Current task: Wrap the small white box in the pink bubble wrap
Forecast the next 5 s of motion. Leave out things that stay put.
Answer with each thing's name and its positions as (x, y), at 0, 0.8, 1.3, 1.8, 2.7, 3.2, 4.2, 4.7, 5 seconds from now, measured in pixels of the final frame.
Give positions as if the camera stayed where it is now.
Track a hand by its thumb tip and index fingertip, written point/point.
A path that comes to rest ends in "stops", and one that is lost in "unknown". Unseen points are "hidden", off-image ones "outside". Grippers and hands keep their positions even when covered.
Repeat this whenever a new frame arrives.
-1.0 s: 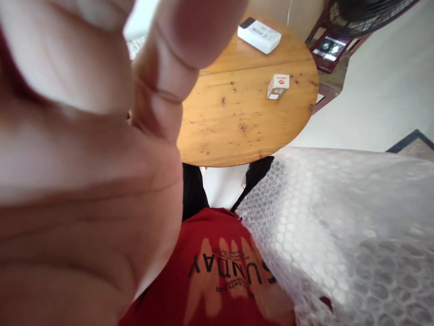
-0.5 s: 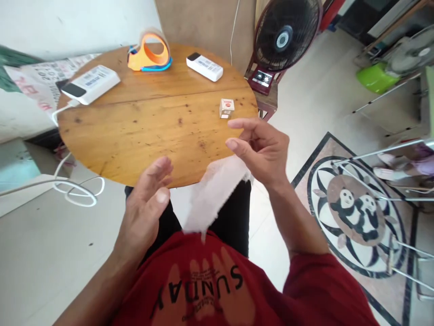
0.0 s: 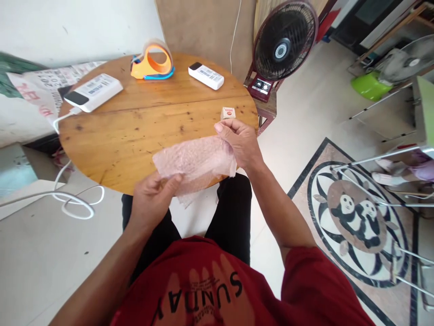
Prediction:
pink bubble wrap sheet: (196, 165) (192, 142) (181, 146) (180, 145) (176, 138) stops
small white box with red logo: (229, 114) (229, 114) (229, 114) (229, 114) (227, 116) (163, 134) (179, 132) stops
left hand: (180, 179)/(180, 175) (180, 143)/(182, 129) (201, 155)/(196, 134) (195, 143)/(197, 131) (202, 158)/(199, 135) unknown
right hand: (215, 122)/(217, 129) (211, 129)/(212, 128) (218, 143)/(214, 134) (174, 144)/(174, 129) (228, 121)/(225, 105) (164, 135)/(161, 130) (182, 141)/(176, 127) (181, 142)/(179, 130) (179, 143)/(177, 130)

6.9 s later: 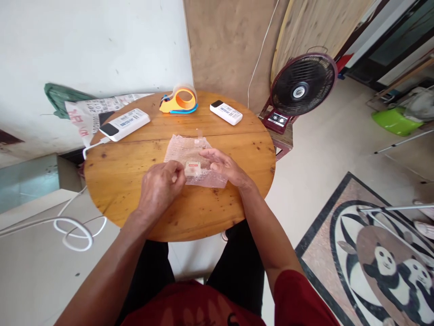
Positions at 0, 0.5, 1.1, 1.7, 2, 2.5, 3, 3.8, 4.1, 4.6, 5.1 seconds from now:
pink bubble wrap sheet: (195, 163) (195, 162) (195, 164) (190, 165) (187, 166) (189, 165) (193, 163) (203, 164) (204, 166) (202, 163) (199, 160)
small white box with red logo: (193, 168) (194, 168) (196, 173) (191, 173) (188, 174) (189, 176) (193, 176) (204, 174) (205, 175) (203, 176) hidden
left hand: (179, 172)/(181, 173) (192, 166)/(186, 161) (194, 169)/(190, 169) (187, 166)/(184, 166) (167, 175)/(155, 168) (180, 175)/(175, 178) unknown
right hand: (208, 167)/(201, 156) (202, 165)/(208, 164) (205, 166)/(205, 159) (193, 177)/(193, 177) (194, 177)/(193, 175) (195, 177)/(189, 174) (194, 178)/(190, 176) (212, 169)/(211, 166) (217, 174)/(222, 171) (221, 172)/(221, 170) (203, 160)/(206, 154)

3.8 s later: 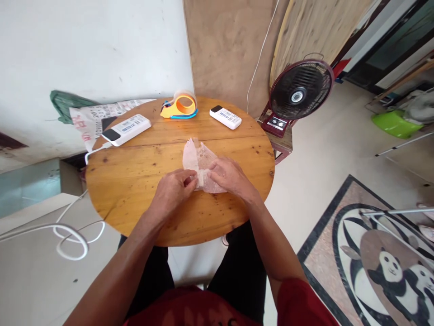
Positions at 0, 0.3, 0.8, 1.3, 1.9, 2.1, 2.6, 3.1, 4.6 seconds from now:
pink bubble wrap sheet: (201, 168) (203, 170) (200, 168) (196, 164) stops
left hand: (195, 179)/(197, 179) (194, 179)/(197, 179) (194, 180)/(203, 175) (195, 179)/(200, 173) (197, 179)/(193, 166) (199, 176)/(194, 170) (192, 179)/(195, 173) (194, 178)/(199, 162) (191, 178)/(197, 169)
right hand: (210, 173)/(210, 170) (215, 178)/(221, 175) (219, 176)/(219, 174) (202, 165)/(204, 158) (203, 174)/(200, 151) (205, 174)/(200, 150) (201, 156)/(205, 158) (200, 146)/(203, 153) (193, 150)/(199, 151)

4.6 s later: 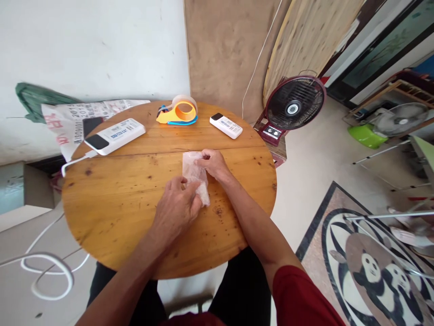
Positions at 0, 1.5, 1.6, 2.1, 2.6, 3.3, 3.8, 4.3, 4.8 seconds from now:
pink bubble wrap sheet: (195, 177) (201, 200) (202, 200) (200, 202) (200, 204) (199, 186) (197, 180) stops
small white box with red logo: hidden (201, 200) (202, 200) (200, 202) (200, 204) (199, 189) (197, 182) stops
left hand: (194, 195)/(200, 184) (197, 199)/(196, 199) (197, 200)/(197, 199) (195, 199)/(194, 200) (194, 211)/(198, 200) (199, 187)/(196, 185) (202, 185)/(199, 167) (202, 184)/(198, 174) (201, 183)/(197, 173)
right hand: (195, 161)/(201, 163) (209, 206)/(203, 202) (209, 207)/(201, 195) (205, 208)/(195, 195) (212, 205)/(195, 196) (202, 185)/(196, 183) (200, 180)/(195, 173) (200, 188)/(194, 175) (199, 185)/(193, 172)

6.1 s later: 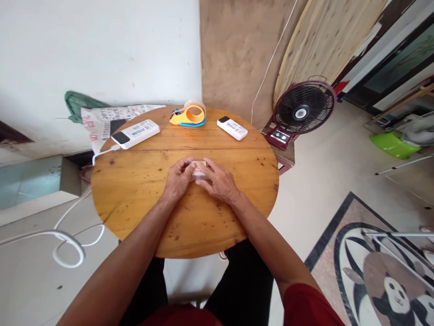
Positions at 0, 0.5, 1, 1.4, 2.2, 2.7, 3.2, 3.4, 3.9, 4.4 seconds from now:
right hand: (199, 177)/(197, 163) (200, 175)/(197, 167) (202, 175)/(204, 156) (200, 175)/(198, 166) (205, 170)/(209, 155) (202, 153)/(203, 148) (203, 160)/(200, 160) (203, 164)/(197, 166) (207, 165)/(201, 162) (203, 167)/(197, 163)

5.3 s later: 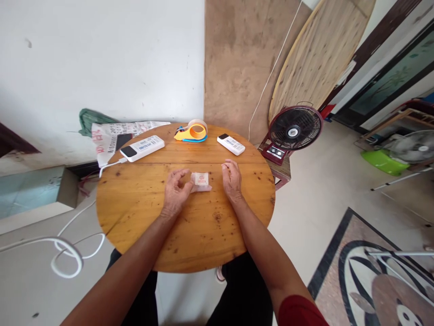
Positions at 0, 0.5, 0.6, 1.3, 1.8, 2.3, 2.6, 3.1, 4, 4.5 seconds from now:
left hand: (191, 181)/(189, 172) (194, 180)/(193, 174) (198, 182)/(196, 175) (198, 184)/(198, 176) (199, 183)/(198, 176) (199, 183)/(198, 176) (200, 182)/(198, 177) (199, 184)/(200, 176) (197, 185)/(194, 174) (185, 179)/(183, 171)
right hand: (225, 166)/(220, 167) (217, 169)/(213, 166) (215, 170)/(211, 167) (203, 166)/(204, 159) (206, 173)/(200, 171) (206, 175)/(196, 168) (203, 177)/(195, 172) (209, 168)/(202, 163) (205, 166)/(204, 164) (212, 165)/(210, 160)

